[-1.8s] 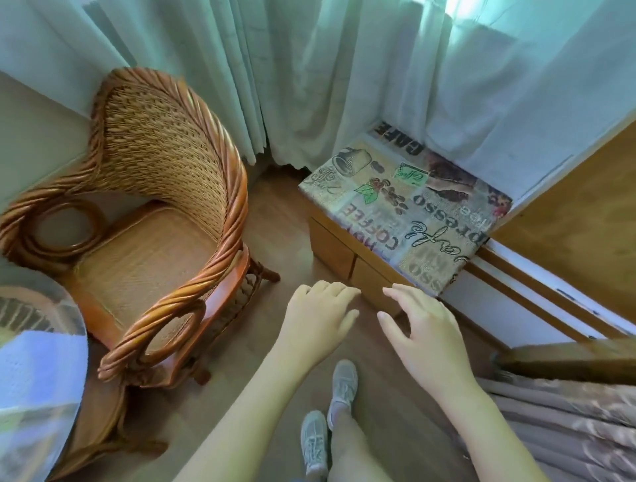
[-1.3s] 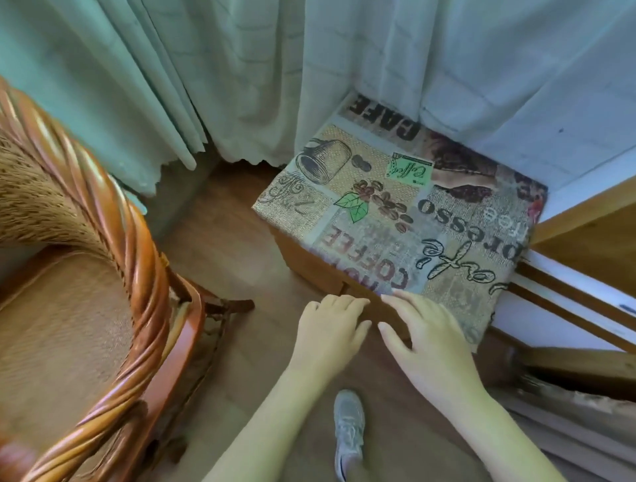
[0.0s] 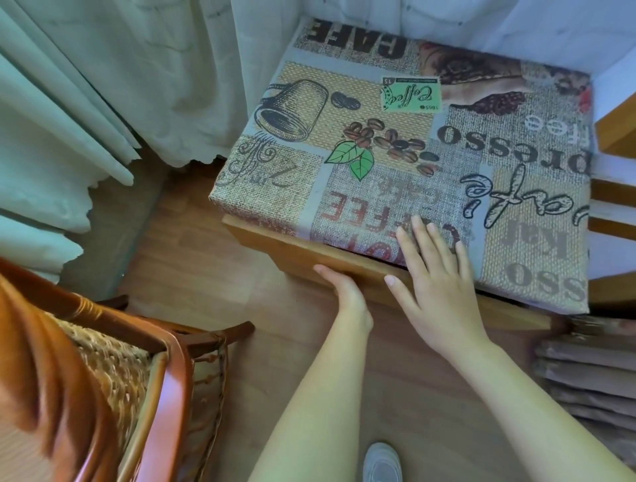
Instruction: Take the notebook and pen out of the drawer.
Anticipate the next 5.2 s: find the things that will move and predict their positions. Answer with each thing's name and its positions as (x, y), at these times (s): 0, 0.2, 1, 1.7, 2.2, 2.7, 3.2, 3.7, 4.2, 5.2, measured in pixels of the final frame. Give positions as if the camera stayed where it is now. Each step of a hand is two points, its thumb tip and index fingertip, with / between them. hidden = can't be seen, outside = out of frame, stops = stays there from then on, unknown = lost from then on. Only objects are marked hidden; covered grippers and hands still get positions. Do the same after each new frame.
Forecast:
wooden drawer: (370, 281) (371, 285) (384, 329) (381, 368) (369, 370) stops
brown notebook: hidden (359, 264) (359, 264) (359, 264) (359, 264) (354, 295) (353, 295) (362, 299) (363, 309) (336, 344)
pale gray pen: hidden hidden (458, 322) (458, 322) (458, 322) (458, 322) (408, 308) (408, 302) (410, 307) (414, 385)

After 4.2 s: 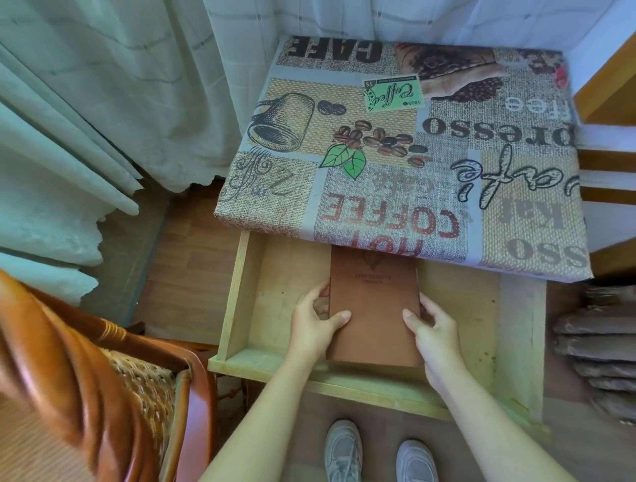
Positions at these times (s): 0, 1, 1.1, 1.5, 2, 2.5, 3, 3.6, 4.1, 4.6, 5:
wooden drawer: (380, 376) (380, 376) (380, 376) (380, 376) (380, 376) (380, 376) (380, 376) (387, 345) (386, 336) (387, 292) (385, 275)
brown notebook: (374, 303) (351, 334) (355, 308) (394, 182) (404, 163) stops
pale gray pen: (418, 293) (428, 356) (436, 332) (469, 173) (461, 158) (461, 156) (461, 178) stops
left hand: (347, 314)/(330, 280) (310, 353)/(290, 301) (311, 328)/(290, 277) (355, 201)/(334, 158) (371, 176)/(345, 141) (377, 186)/(361, 152) (372, 266)/(356, 224) (367, 410)/(359, 333) (369, 378)/(359, 306) (373, 293)/(357, 211) (367, 276)/(364, 211)
right hand: (403, 313)/(415, 291) (419, 335)/(410, 312) (425, 311)/(415, 287) (432, 190)/(455, 158) (430, 172)/(460, 141) (424, 179)/(450, 147) (376, 252)/(384, 206) (375, 254)/(385, 206) (372, 254)/(387, 211) (365, 276)/(388, 220) (395, 277)/(391, 219)

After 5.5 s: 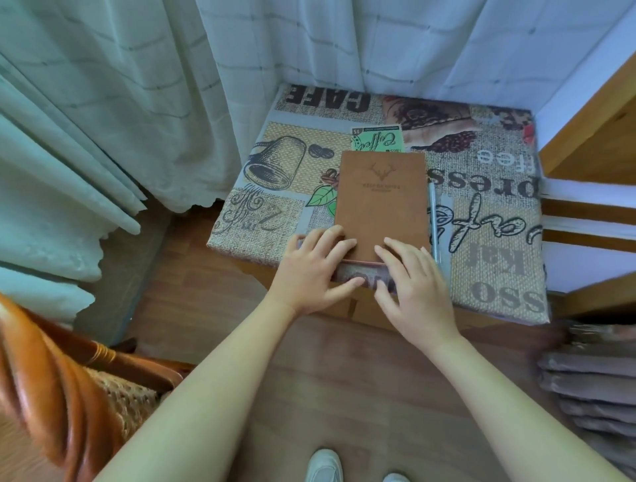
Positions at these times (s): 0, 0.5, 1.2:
pale gray pen: (433, 222) (434, 213) (446, 206)
left hand: (361, 276)/(347, 239) (382, 219)/(351, 181) (372, 197)/(361, 163)
right hand: (382, 280)/(381, 247) (435, 229)/(447, 204) (452, 216)/(463, 186)

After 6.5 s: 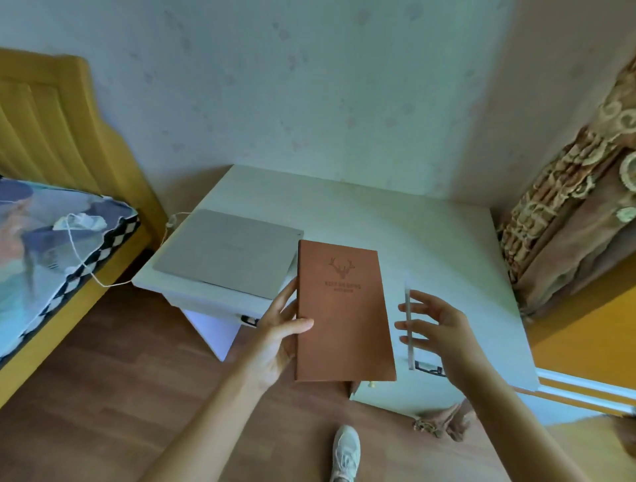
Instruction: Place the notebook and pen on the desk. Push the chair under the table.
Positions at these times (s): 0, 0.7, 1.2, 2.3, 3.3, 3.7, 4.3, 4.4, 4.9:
brown notebook: (343, 311) (369, 267) stops
pale gray pen: (408, 323) (407, 279) (403, 270) (395, 277) (395, 277) (395, 277) hidden hidden hidden
left hand: (317, 322)/(305, 278) (357, 268)/(351, 247) (355, 269)/(351, 250) (375, 280)/(371, 256) (440, 358)/(448, 328) outside outside unknown
right hand: (409, 325)/(406, 296) (407, 280)/(408, 264) (404, 276)/(401, 271) (412, 283)/(411, 272) (505, 417)/(536, 405) outside unknown

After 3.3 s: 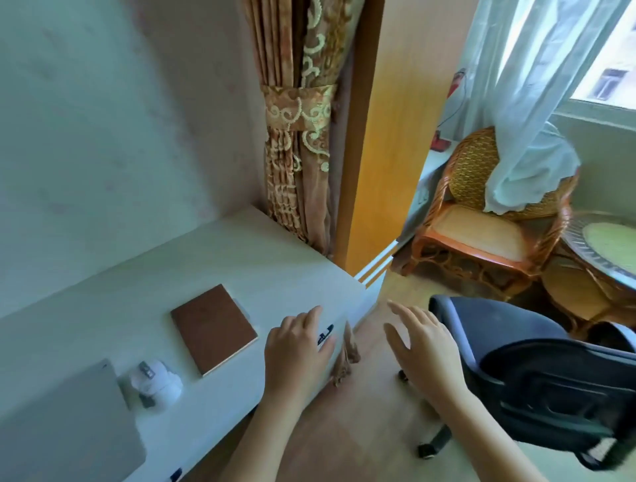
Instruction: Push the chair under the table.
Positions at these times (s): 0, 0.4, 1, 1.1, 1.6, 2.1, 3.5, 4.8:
black office chair: (537, 373) (537, 373) (537, 373) (550, 384) (540, 380) (526, 408) outside outside
left hand: (335, 334)/(321, 310) (447, 335)/(435, 306) outside/(620, 331) outside outside/(632, 378) outside/(630, 440) outside unknown
right hand: (388, 327)/(391, 304) (506, 342)/(511, 323) outside outside outside outside outside outside

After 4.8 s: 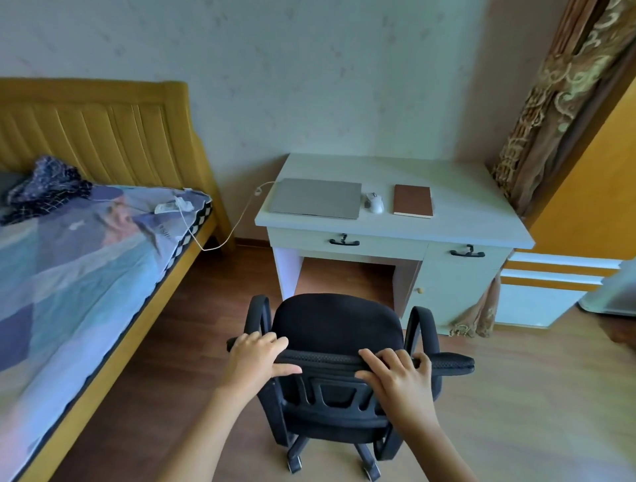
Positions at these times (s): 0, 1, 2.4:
black office chair: (338, 370) (328, 273) (325, 278)
left hand: (300, 368)/(273, 354) (311, 272)/(288, 266) (301, 239)/(303, 238)
right hand: (363, 367)/(369, 354) (353, 266)/(356, 264) (351, 246)/(351, 244)

